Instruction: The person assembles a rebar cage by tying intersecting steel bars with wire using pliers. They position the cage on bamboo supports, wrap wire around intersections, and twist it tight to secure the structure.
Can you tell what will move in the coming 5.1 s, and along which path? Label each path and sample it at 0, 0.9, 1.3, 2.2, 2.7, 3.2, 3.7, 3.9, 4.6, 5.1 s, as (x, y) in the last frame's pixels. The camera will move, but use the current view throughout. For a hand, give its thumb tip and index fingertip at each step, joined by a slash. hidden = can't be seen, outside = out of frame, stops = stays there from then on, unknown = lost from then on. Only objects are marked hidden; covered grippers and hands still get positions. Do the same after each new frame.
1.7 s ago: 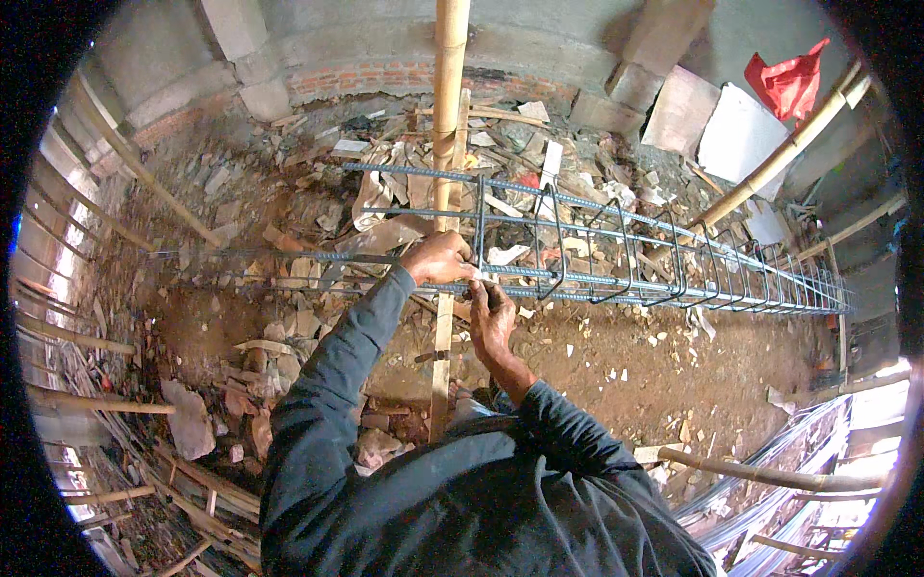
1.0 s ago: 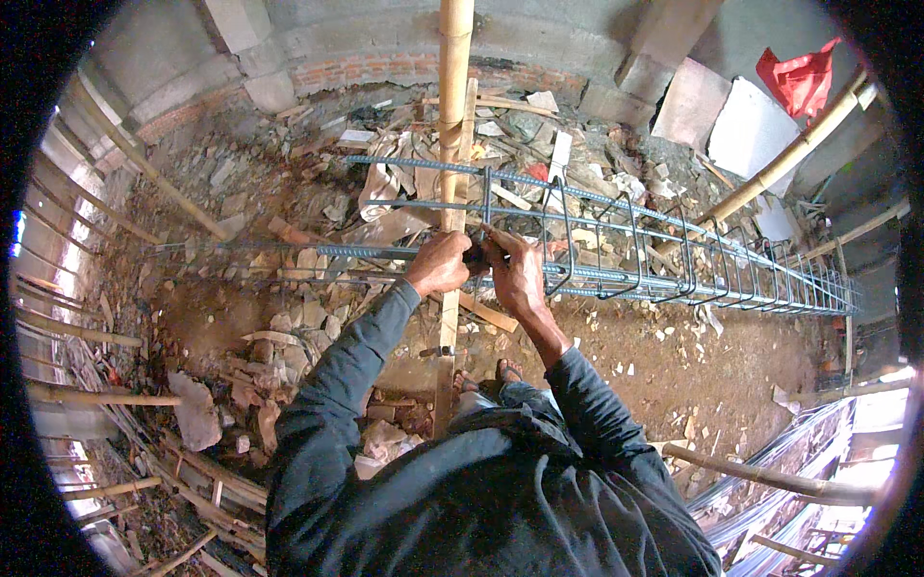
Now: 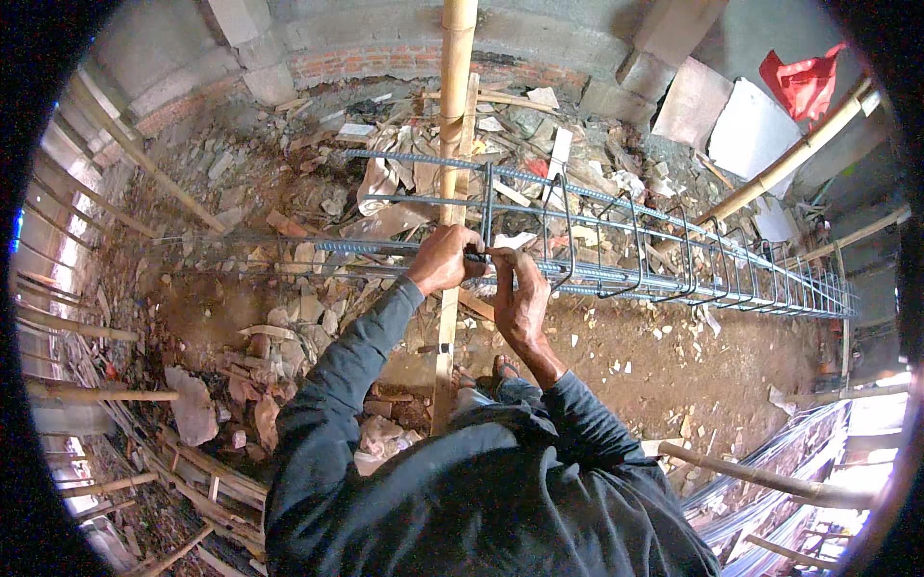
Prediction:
thin tie wire: (485, 255) (490, 270) (489, 272) (477, 251) (480, 268) (483, 267) (475, 280) (478, 275) (480, 257) (486, 242)
right hand: (502, 259)/(497, 253) (509, 271)/(501, 274) (493, 261)/(492, 257) (493, 236)/(501, 229) (488, 268)/(493, 272) (482, 280)/(490, 279) (465, 312)/(462, 306) (479, 304)/(476, 298) (502, 266)/(478, 263) (506, 239)/(481, 239)

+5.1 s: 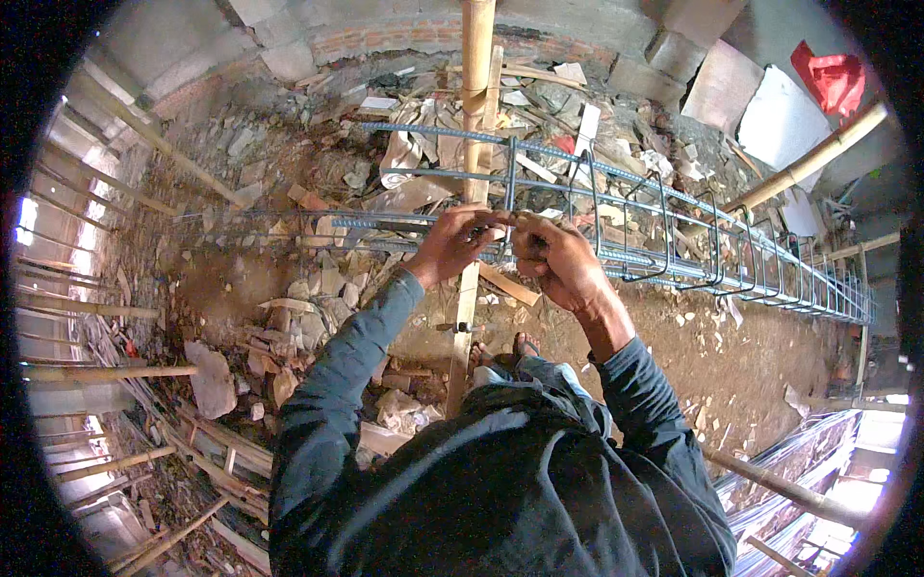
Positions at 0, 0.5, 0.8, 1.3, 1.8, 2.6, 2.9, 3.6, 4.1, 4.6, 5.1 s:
metal pincer pliers: (461, 327) (461, 327) (461, 327) (461, 327) (461, 327) (461, 327) (468, 326) (523, 344) (501, 311) (493, 312) (505, 324)
thin tie wire: (508, 219) (519, 225) (513, 236) (510, 226) (514, 228) (501, 238) stops
left hand: (500, 235)/(504, 224) (509, 231)/(500, 226) (509, 231)/(504, 220) (494, 218)/(492, 195) (497, 210)/(491, 191) (412, 278)/(407, 275) (388, 307)/(383, 302) (410, 320)/(411, 320) (420, 337)/(423, 333) (443, 311)/(447, 312) (443, 313)/(438, 302)
right hand: (529, 217)/(502, 216) (549, 226)/(545, 223) (537, 269)/(520, 252) (531, 245)/(519, 231) (517, 236)/(531, 238) (487, 336)/(484, 323) (498, 329)/(493, 320) (513, 348)/(524, 325) (490, 335)/(495, 321) (486, 339)/(504, 314) (515, 353)/(523, 333)

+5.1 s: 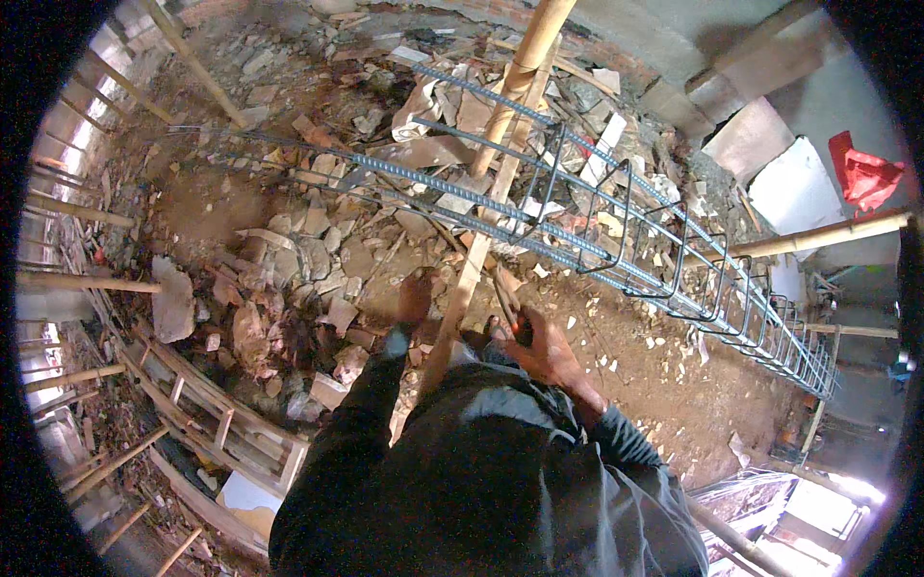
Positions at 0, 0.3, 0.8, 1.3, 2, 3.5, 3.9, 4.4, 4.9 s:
metal pincer pliers: (511, 309) (599, 346) (592, 243) (578, 244) (586, 254) (595, 225) (586, 232) (580, 230) (596, 225)
left hand: (432, 280)/(429, 267) (431, 257)/(422, 243) (531, 211)/(541, 216) (537, 212)/(550, 220) (538, 210)/(549, 218) (539, 213)/(549, 216) (539, 227)/(529, 220) (649, 247)/(665, 210) (644, 220)/(641, 163)
right hand: (508, 339)/(519, 320) (600, 370)/(602, 366) (642, 274)/(612, 233) (637, 267)/(604, 231) (597, 260)/(608, 265) (654, 243)/(657, 237) (625, 254)/(637, 239) (634, 260)/(630, 251) (670, 216)/(661, 195)

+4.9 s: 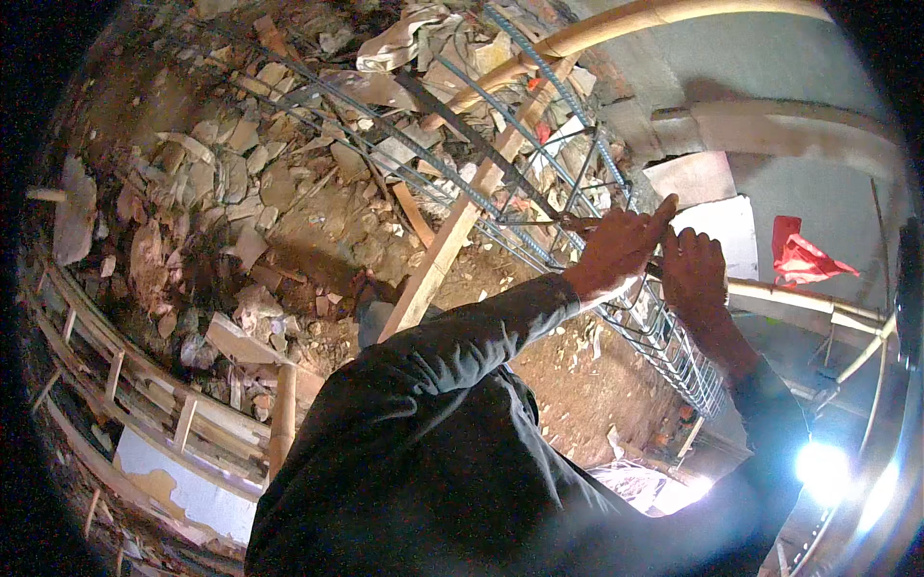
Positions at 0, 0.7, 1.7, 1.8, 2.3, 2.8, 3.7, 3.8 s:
metal pincer pliers: (618, 242) (615, 255) (612, 254) (611, 258) (606, 259) (602, 299) (520, 390) (521, 388)
left hand: (646, 247)/(666, 202) (586, 299)/(639, 274) (632, 261)/(651, 231) (630, 270)/(654, 237) (616, 269)/(640, 238) (613, 293)/(635, 278) (527, 410)/(517, 384) (531, 406)/(514, 386)
right hand: (671, 254)/(671, 234) (633, 289)/(637, 283) (645, 277)/(652, 267) (629, 289)/(636, 280) (638, 289)/(648, 260) (609, 298)/(603, 319) (522, 389)/(503, 384) (521, 389)/(503, 384)

